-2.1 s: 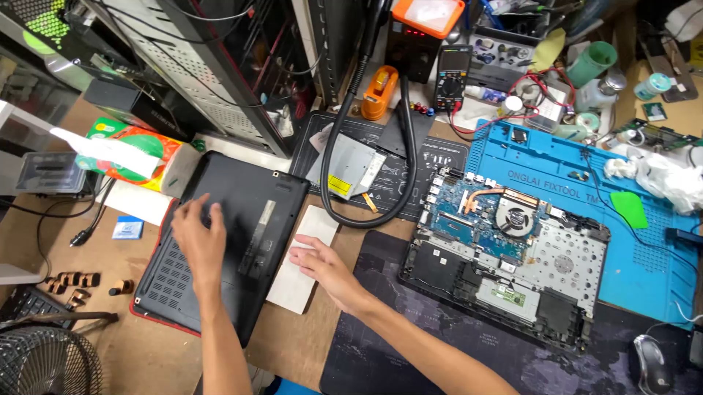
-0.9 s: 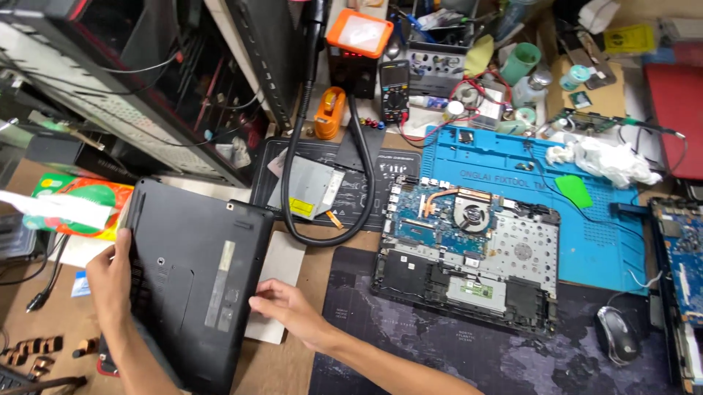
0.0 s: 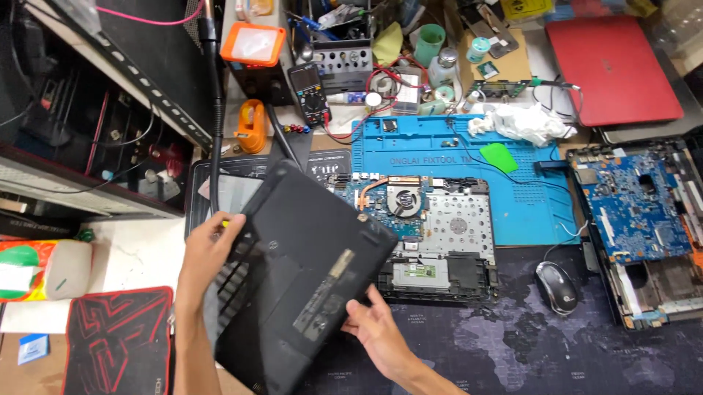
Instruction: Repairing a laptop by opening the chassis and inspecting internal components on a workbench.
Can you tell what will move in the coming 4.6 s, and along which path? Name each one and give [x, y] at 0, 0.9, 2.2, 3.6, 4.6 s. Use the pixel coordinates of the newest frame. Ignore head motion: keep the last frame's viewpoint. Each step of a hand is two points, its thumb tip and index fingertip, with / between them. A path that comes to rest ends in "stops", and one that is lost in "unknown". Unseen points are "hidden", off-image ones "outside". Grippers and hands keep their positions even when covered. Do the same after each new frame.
black laptop bottom cover: [302, 274] [394, 239] stops
L-shaped black access panel: [264, 313] [353, 232] [345, 228] stops
left hand: [240, 220]/[242, 229] [369, 181]/[359, 176] [384, 229]/[388, 202] [395, 236]/[398, 209] [399, 240]/[398, 209]
right hand: [349, 305]/[347, 288] [419, 306]/[406, 308] [430, 255]/[417, 235] [423, 264]/[411, 243] [425, 260]/[412, 240]

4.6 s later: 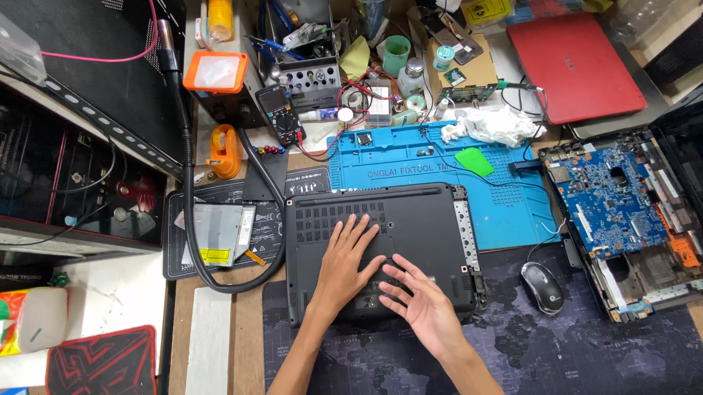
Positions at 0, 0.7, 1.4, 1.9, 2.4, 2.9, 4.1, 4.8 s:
left hand: [381, 256]/[377, 225] [387, 257]/[382, 231] [389, 258]/[375, 230] [375, 261]/[369, 232] [375, 260]/[359, 235] [374, 259]/[360, 235] [364, 261]/[345, 234] [362, 261]/[344, 237]
right hand: [408, 275]/[395, 255] [407, 273]/[393, 254] [385, 266]/[383, 234] [383, 259]/[385, 238] [382, 259]/[382, 236] [377, 259]/[378, 236] stops

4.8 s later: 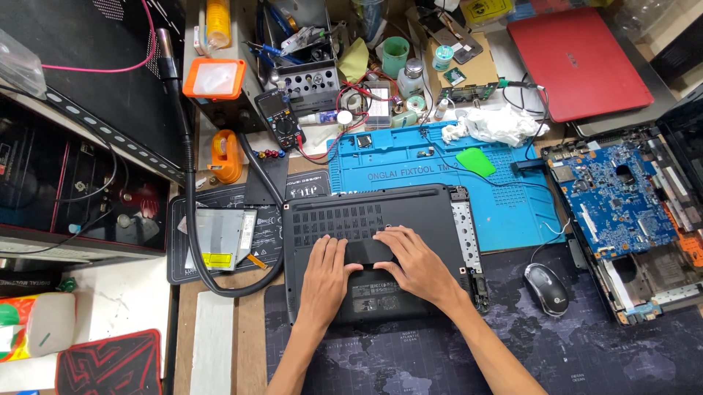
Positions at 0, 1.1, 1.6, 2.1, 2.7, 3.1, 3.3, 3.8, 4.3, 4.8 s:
L-shaped black access panel: [319, 257] [319, 256] [320, 256] [319, 257] [316, 254] [308, 252] [288, 254] [201, 278] [162, 305] [161, 307]
left hand: [362, 264]/[344, 240] [359, 263]/[344, 240] [359, 268]/[333, 239] [337, 268]/[320, 240] [335, 263]/[301, 239] [319, 261]/[286, 239] [295, 264]/[267, 245] [212, 289]/[190, 267] [176, 317]/[153, 294] [177, 319]/[154, 296]
right hand: [374, 266]/[376, 238] [374, 268]/[375, 237] [374, 271]/[374, 238] [373, 268]/[375, 237] [375, 265]/[380, 236] [358, 264]/[366, 234] [334, 264]/[338, 232] [261, 292]/[248, 272] [225, 312]/[210, 300] [227, 319]/[208, 304]

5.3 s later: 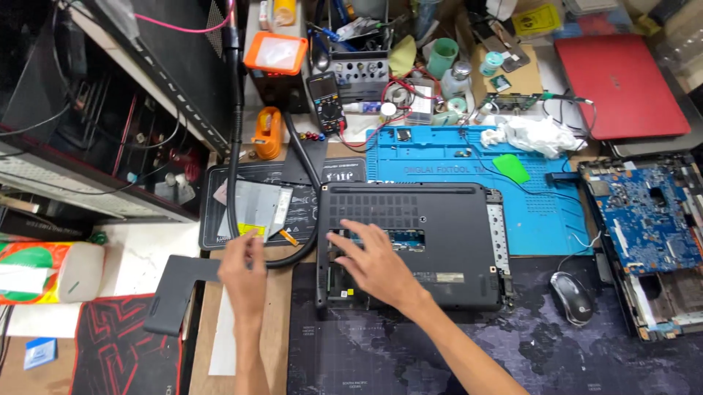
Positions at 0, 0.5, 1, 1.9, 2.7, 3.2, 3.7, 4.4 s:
black laptop bottom cover: [406, 248] [406, 248] [407, 248] [404, 248] [439, 239] [427, 248] stops
left hand: [259, 238]/[258, 234] [335, 242]/[327, 219] [333, 243]/[318, 218] [327, 252]/[316, 231] [363, 250]/[353, 221] [351, 256]/[344, 229] [349, 255]/[343, 230] [365, 235]/[356, 216]
right hand: [337, 259]/[328, 235] [436, 242]/[437, 217] [454, 235]/[462, 209] [472, 229]/[489, 212] [528, 227]/[537, 214] [500, 234]/[513, 220] [492, 234]/[500, 215] [494, 235]/[498, 219]

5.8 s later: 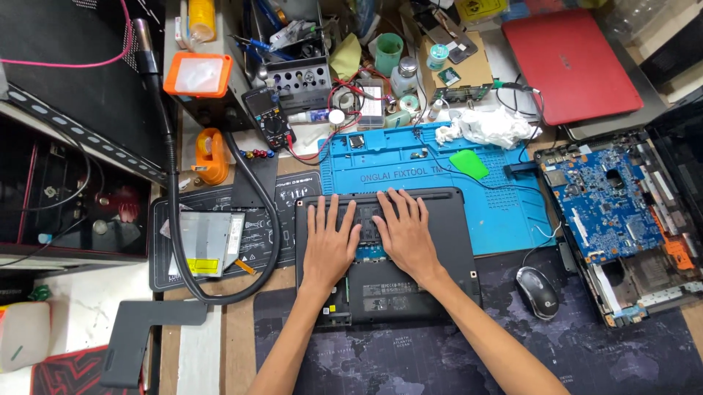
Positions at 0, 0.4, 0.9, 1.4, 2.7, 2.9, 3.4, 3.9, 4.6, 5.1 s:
black laptop bottom cover: [386, 258] [387, 256] [390, 259] [395, 257] [399, 190] [402, 191] [402, 195] [398, 194] [400, 184] [401, 195]
black laptop body with motherboard and fan: [386, 259] [386, 259] [386, 259] [394, 261] [398, 194] [401, 197] [401, 200] [398, 200] [400, 189] [401, 203]
left hand: [360, 227]/[356, 202] [398, 299]/[392, 265] [391, 325]/[394, 313] [392, 329]/[399, 321] [404, 204]/[389, 177] [405, 209]/[390, 181] [405, 213]/[389, 185] [402, 213]/[389, 188] [207, 206]/[256, 194] [227, 197]/[279, 205]
right hand: [374, 219]/[378, 195] [377, 220]/[380, 196] [375, 242]/[373, 217] [409, 318]/[410, 286] [462, 187]/[458, 187] [566, 167]/[515, 184] [597, 168]/[521, 191] [545, 183]/[491, 187] [547, 167]/[500, 177] [529, 173]/[490, 185]

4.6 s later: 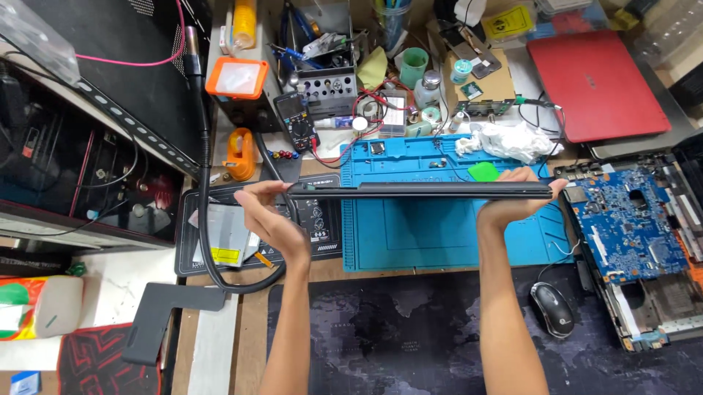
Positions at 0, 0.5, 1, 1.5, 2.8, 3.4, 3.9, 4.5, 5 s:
black laptop bottom cover: [417, 189] [417, 200] [411, 220] [408, 242] [402, 213] [407, 216] [417, 237] [421, 273] [417, 249]
black laptop body with motherboard and fan: [417, 194] [417, 208] [410, 228] [408, 247] [401, 213] [406, 212] [416, 232] [420, 269] [416, 245]
left hand: [237, 196]/[281, 188] [255, 190]/[301, 201] [265, 203]/[304, 218] [318, 224]/[313, 210] [292, 215]/[292, 194] [301, 214]/[299, 187] [318, 206]/[320, 215] [277, 247]/[307, 265] [420, 263]/[392, 236]
right hand: [565, 183]/[518, 190] [547, 187]/[507, 198] [547, 204]/[505, 214] [549, 232]/[506, 240] [502, 216]/[496, 200] [535, 213]/[524, 186] [591, 183]/[526, 201] [624, 261]/[540, 254] [516, 215]/[496, 234]

